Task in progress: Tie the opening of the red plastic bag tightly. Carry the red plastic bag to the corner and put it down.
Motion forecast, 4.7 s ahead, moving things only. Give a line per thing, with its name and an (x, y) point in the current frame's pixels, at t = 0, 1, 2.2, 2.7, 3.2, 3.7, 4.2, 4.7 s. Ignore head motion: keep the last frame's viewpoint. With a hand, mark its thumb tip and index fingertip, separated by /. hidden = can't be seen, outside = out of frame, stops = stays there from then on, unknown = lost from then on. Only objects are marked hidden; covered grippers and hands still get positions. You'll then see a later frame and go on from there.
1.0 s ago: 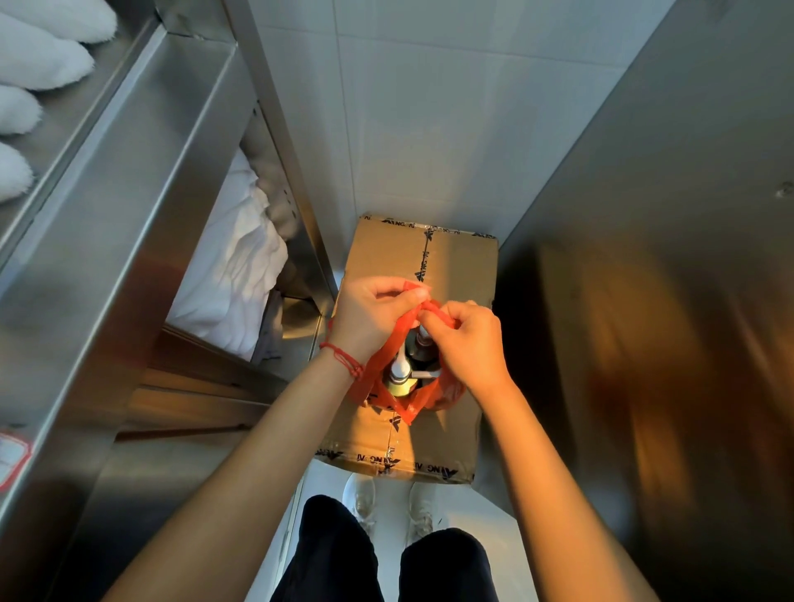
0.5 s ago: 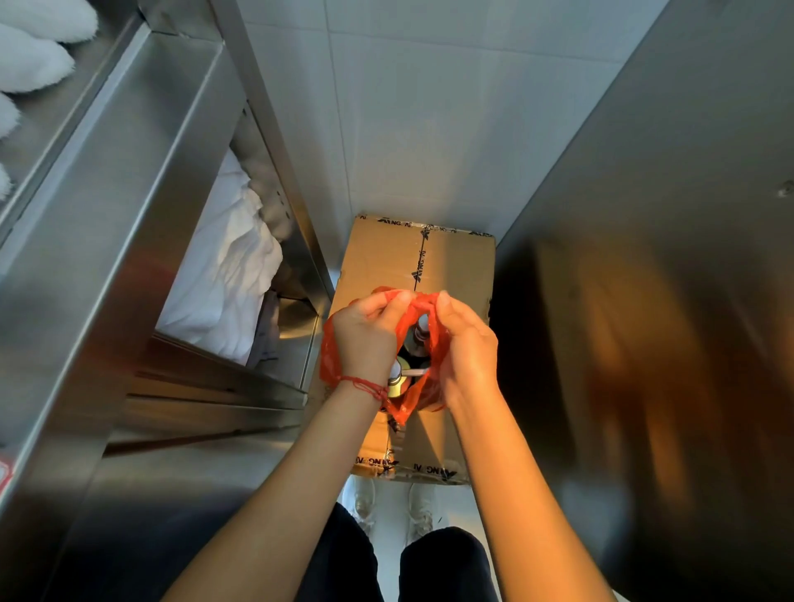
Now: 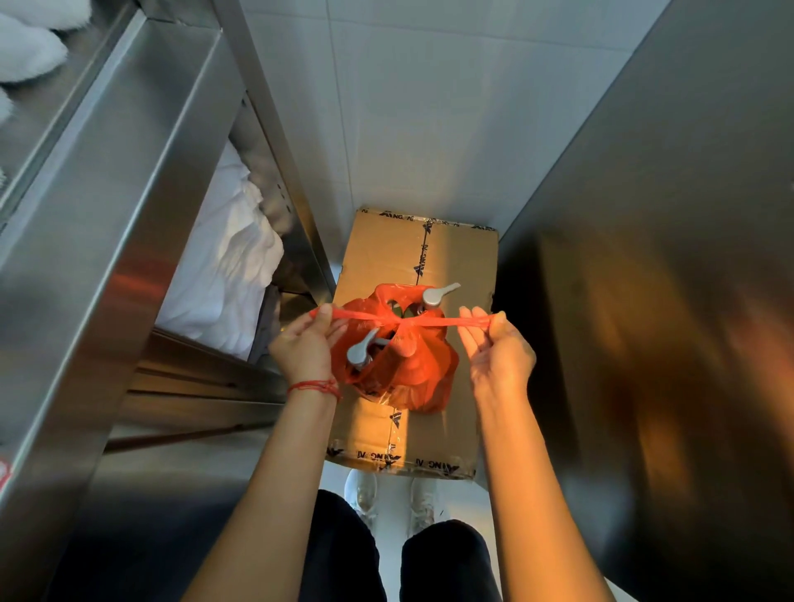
red plastic bag with bottles: (397, 350) (401, 360) outside outside outside outside hidden hidden
left hand: (329, 307)/(332, 306) (422, 282)/(423, 266) (339, 599)/(316, 534) outside outside unknown
right hand: (492, 316)/(484, 311) (433, 291)/(429, 268) (410, 548)/(407, 568) outside outside outside unknown

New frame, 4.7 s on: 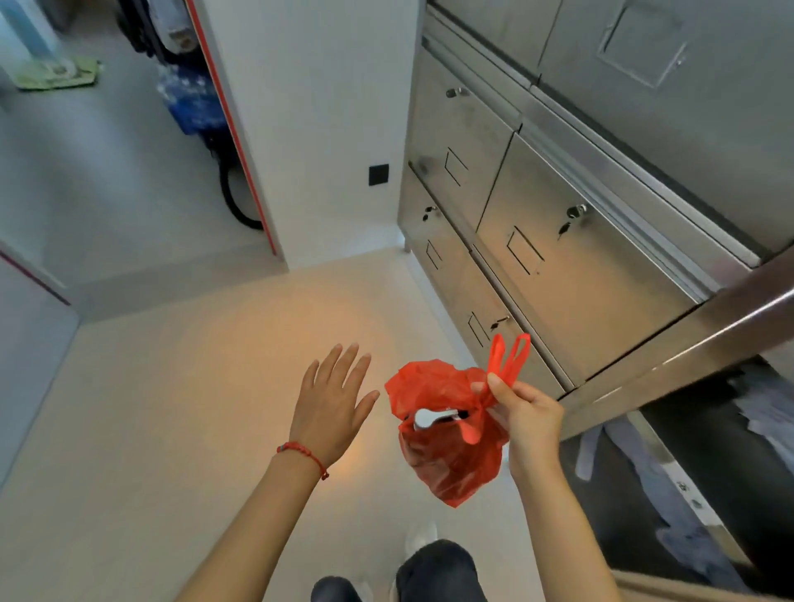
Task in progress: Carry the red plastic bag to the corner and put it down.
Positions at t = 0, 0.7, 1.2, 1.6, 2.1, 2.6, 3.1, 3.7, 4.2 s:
red plastic bag with bottles: (447, 428) (402, 208) (362, 141) (357, 137) (353, 182) (351, 224) (354, 229) stops
left hand: (374, 376)/(360, 369) (344, 204)/(333, 221) (319, 145)/(311, 159) (321, 133)/(314, 141) (328, 173)/(322, 178) (329, 216)/(324, 216) (331, 225)/(326, 225) (337, 228)/(333, 232) (337, 219)/(332, 226)
right hand: (486, 375)/(480, 380) (415, 193)/(412, 192) (380, 141)/(377, 134) (372, 138)/(370, 137) (366, 190)/(363, 185) (362, 227)/(362, 227) (365, 231)/(363, 228) (369, 235)/(370, 234) (370, 231)/(372, 234)

